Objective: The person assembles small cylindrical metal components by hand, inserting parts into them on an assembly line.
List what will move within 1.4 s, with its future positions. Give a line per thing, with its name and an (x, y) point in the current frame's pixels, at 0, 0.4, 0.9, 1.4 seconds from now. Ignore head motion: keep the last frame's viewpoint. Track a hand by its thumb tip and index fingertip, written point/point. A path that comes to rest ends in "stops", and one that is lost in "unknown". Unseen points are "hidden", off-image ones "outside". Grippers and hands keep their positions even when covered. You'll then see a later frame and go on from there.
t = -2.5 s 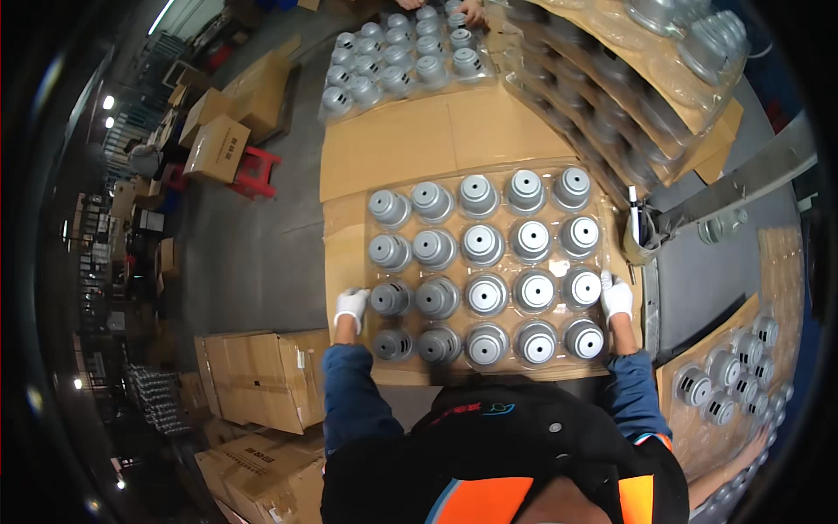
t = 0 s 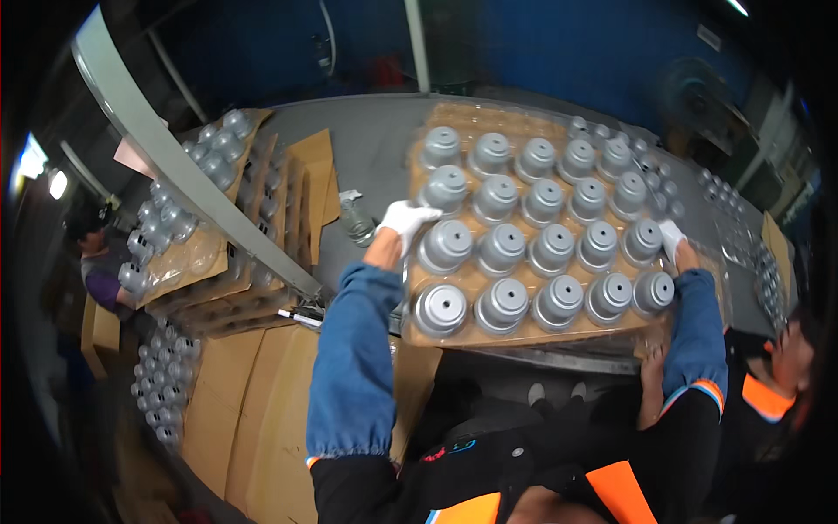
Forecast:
cardboard-backed tray of silver metal cylinders: (540, 229) (543, 240) (511, 241) (511, 241)
left hand: (440, 221)/(431, 216) (462, 195)/(439, 198) (222, 288)/(221, 284) (177, 256)/(192, 258)
right hand: (647, 218)/(644, 222) (619, 213)/(621, 213) (582, 173)/(585, 171) (372, 282)/(382, 274)

